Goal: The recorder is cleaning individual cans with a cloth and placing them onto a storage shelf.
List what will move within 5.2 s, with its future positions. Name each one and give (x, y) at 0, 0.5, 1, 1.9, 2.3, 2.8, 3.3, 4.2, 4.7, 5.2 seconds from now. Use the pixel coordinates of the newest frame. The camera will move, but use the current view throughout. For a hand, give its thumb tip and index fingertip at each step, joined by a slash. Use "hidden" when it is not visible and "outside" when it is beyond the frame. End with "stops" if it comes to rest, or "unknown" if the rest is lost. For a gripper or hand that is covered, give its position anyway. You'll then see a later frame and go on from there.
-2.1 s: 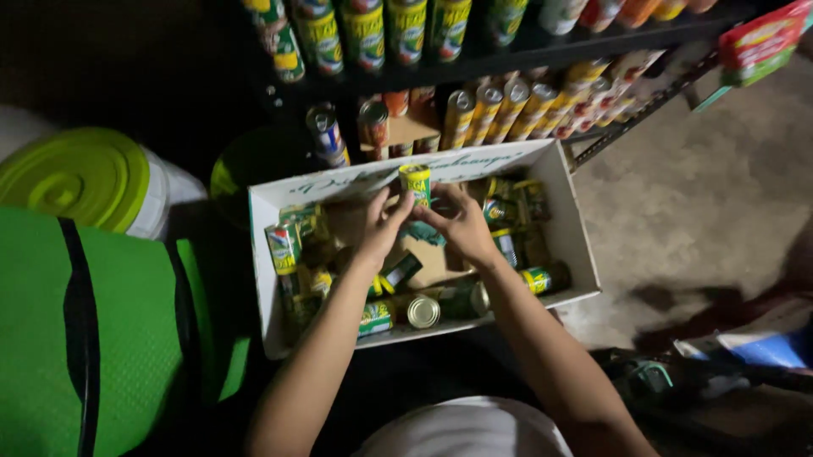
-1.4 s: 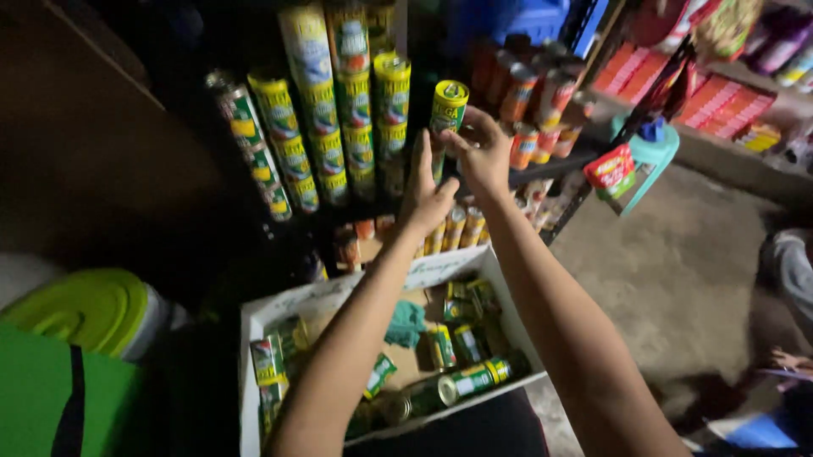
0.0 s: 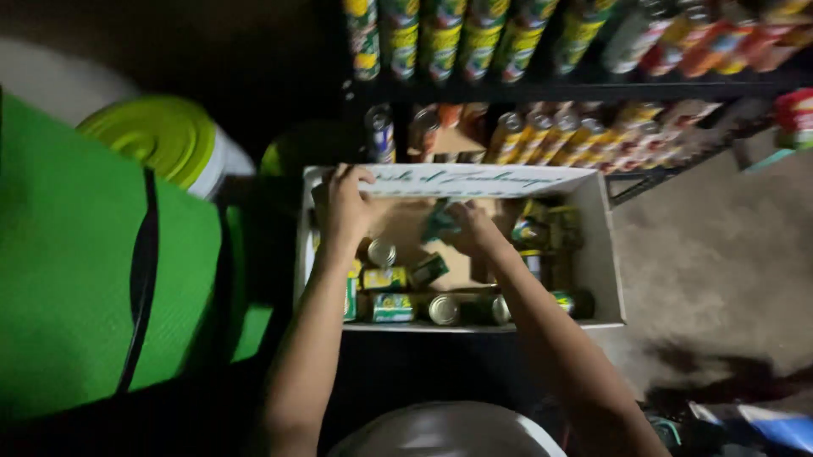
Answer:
teal cleaning cloth: (441, 222) (433, 225) (467, 195) (450, 233) (446, 233) (450, 239) (480, 212) (494, 208) (477, 218) (506, 209)
green and yellow sardine can: hidden (345, 223) (416, 199) (467, 196) (466, 193) (462, 200) (457, 216) (464, 212) (456, 214) (456, 204)
left hand: (382, 197)/(370, 184) (337, 238)/(344, 211) (401, 209)/(393, 168) (448, 187)/(468, 206) (444, 183)/(448, 212) (445, 186)/(449, 198) (445, 192)/(462, 206) (455, 184)/(465, 212) (445, 184)/(464, 206) (433, 185)/(460, 199)
right hand: (437, 238)/(445, 213) (450, 245)/(446, 219) (482, 160)/(474, 170) (453, 260)/(447, 228) (450, 264)/(443, 239) (450, 266)/(465, 242) (470, 233)/(491, 214) (491, 236)/(503, 221) (458, 245)/(482, 229) (516, 203)/(519, 203)

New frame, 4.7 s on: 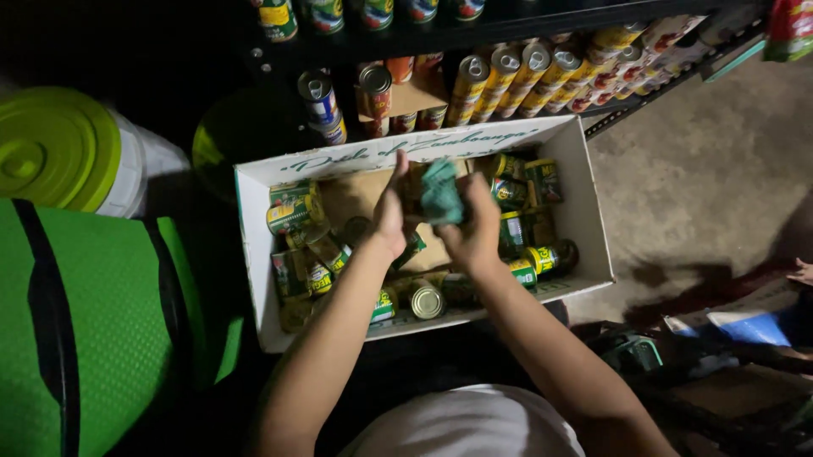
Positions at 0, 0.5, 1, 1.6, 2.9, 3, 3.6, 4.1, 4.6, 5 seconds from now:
teal cleaning cloth: (441, 193) (474, 173) (457, 192) (446, 201) (456, 193) (454, 196) (483, 182) (450, 204) (457, 190) (463, 198)
green and yellow sardine can: (414, 194) (413, 180) (404, 170) (396, 164) (408, 167) (409, 167) (406, 163) (419, 169) (416, 176) (415, 177)
left hand: (400, 148)/(427, 169) (387, 150)/(422, 159) (410, 161)/(422, 165) (410, 159)/(402, 163) (414, 161)/(415, 167) (416, 164)/(417, 169) (440, 174)/(417, 141) (420, 187)/(428, 151) (424, 185)/(426, 155) (432, 182)/(419, 155)
right hand: (426, 218)/(450, 197) (485, 159)/(490, 155) (428, 193)/(455, 168) (419, 206)/(434, 184) (432, 202)/(458, 170) (433, 196)/(446, 173) (456, 151)/(474, 174) (429, 207)/(432, 177) (440, 184)/(451, 162) (450, 200)/(459, 173)

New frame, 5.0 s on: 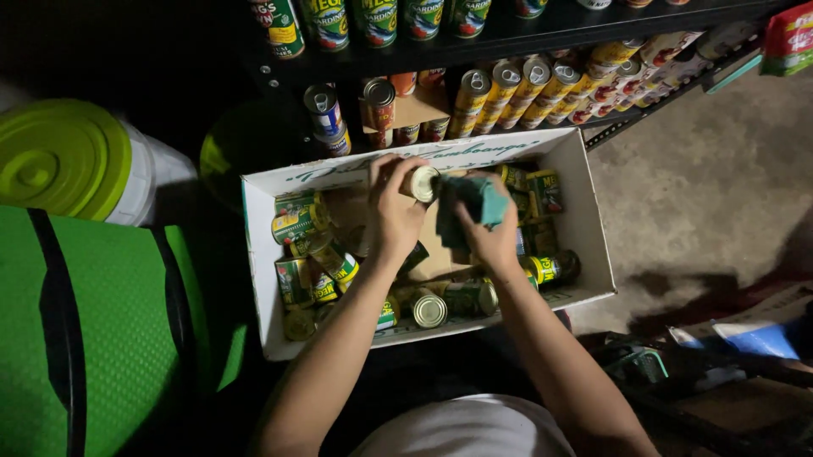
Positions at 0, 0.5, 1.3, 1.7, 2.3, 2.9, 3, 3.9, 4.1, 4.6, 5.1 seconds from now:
teal cleaning cloth: (470, 206) (437, 208) (451, 211) stops
green and yellow sardine can: (422, 184) (412, 163) (461, 154) (539, 47) outside outside outside outside outside outside outside
green and yellow sardine can: (530, 6) (530, 6) (530, 6) (530, 6) outside outside outside outside outside hidden hidden
left hand: (438, 190)/(425, 162) (434, 178)/(389, 166) (451, 188)/(443, 146) (523, 100)/(499, 39) outside (510, 24)/outside (534, 50)/outside (507, 65)/outside (506, 66)/(532, 2) (496, 77)/outside (477, 87)/(491, 43)
right hand: (456, 207)/(465, 181) (431, 228)/(434, 190) (451, 170)/(462, 157) (536, 83)/(568, 46) outside outside outside outside outside outside (553, 66)/(576, 7)

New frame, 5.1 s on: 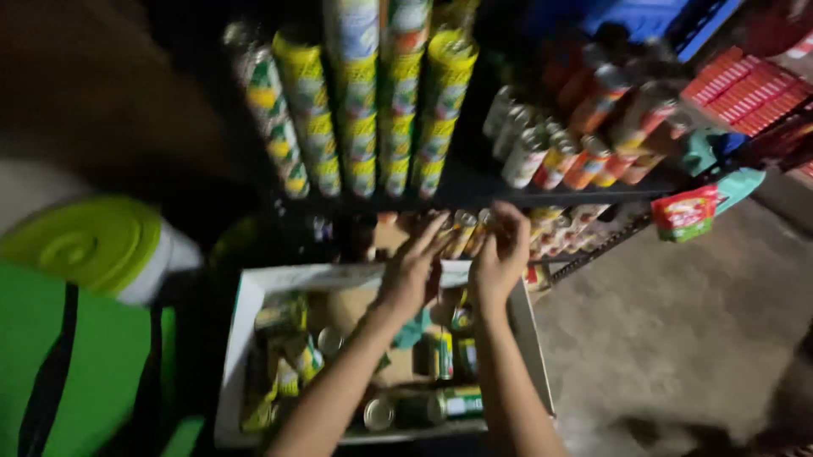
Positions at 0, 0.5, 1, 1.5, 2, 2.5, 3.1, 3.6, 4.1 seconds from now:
teal cleaning cloth: (413, 330) (388, 316) (389, 300) (407, 289) (373, 306) (378, 295) (352, 336) (351, 339) (359, 333)
green and yellow sardine can: (332, 341) (332, 341) (359, 329) (370, 294) (357, 315) (371, 309) stops
left hand: (441, 245)/(451, 216) (359, 303)/(366, 297) (365, 336)/(362, 302) (369, 269)/(386, 264) (359, 274)/(362, 301) (359, 283)/(367, 308) (359, 282)/(367, 311) (356, 282)/(364, 319) (358, 285)/(365, 309)
right hand: (491, 237)/(498, 204) (402, 341)/(391, 303) (407, 299)/(402, 285) (403, 280)/(413, 287) (378, 325)/(389, 301) (381, 305)/(396, 304) (362, 360)/(369, 340) (353, 362)/(366, 341) (366, 355)/(376, 335)

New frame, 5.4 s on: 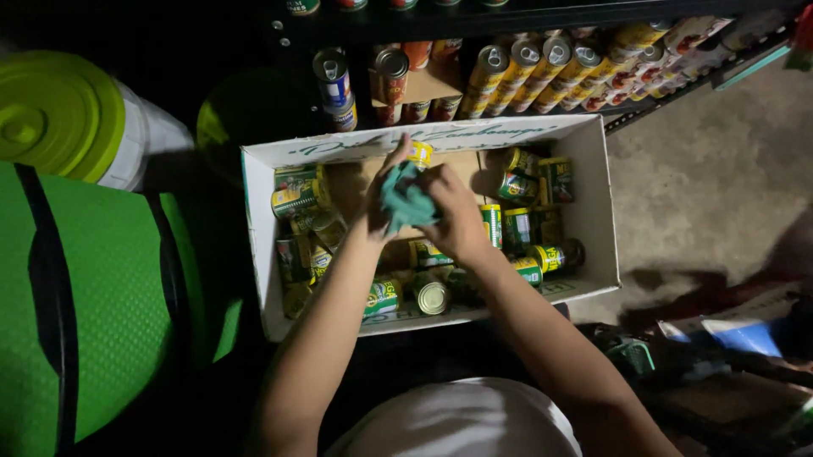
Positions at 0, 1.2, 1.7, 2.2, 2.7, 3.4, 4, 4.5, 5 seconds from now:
teal cleaning cloth: (406, 198) (446, 184) (444, 176) (460, 161) (463, 172) (480, 171) (444, 186) (460, 181) (458, 178)
left hand: (410, 133)/(398, 179) (403, 133)/(418, 152) (411, 137)/(420, 146) (406, 147)/(415, 152) (413, 154)/(418, 156) (417, 184)/(427, 142) (428, 177)/(441, 143) (424, 183)/(441, 152) (419, 178)/(428, 132)
right hand: (412, 220)/(414, 189) (442, 190)/(442, 175) (440, 184)/(442, 167) (449, 178)/(453, 157) (449, 182)/(460, 165) (474, 187)/(497, 147) (444, 194)/(438, 174) (457, 186)/(453, 169) (464, 210)/(463, 156)

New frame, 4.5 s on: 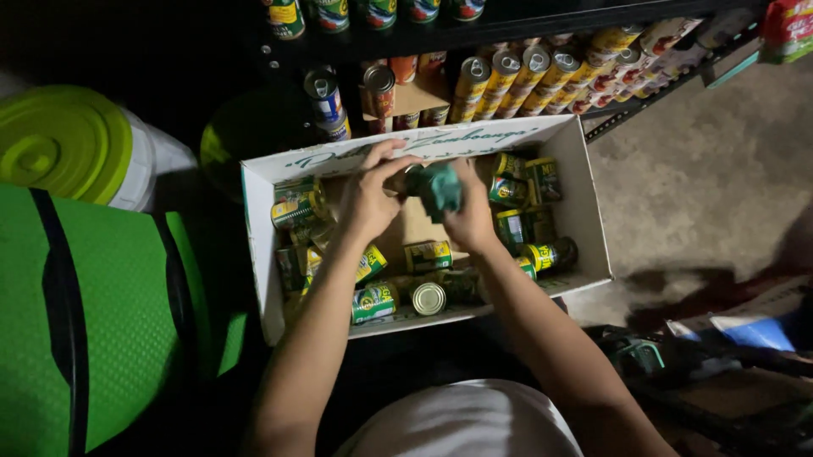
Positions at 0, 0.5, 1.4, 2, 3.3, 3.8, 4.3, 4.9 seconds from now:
teal cleaning cloth: (440, 189) (440, 188) (450, 208) stops
green and yellow sardine can: (406, 179) (396, 176) (427, 166) (454, 138) outside outside outside outside
left hand: (408, 195)/(421, 163) (403, 190)/(408, 146) (411, 163)/(406, 149) (440, 167)/(421, 128) (552, 6)/outside (539, 14)/outside outside outside
right hand: (441, 196)/(435, 179) (451, 219)/(445, 167) (430, 187)/(424, 156) (456, 168)/(464, 135) outside outside outside outside

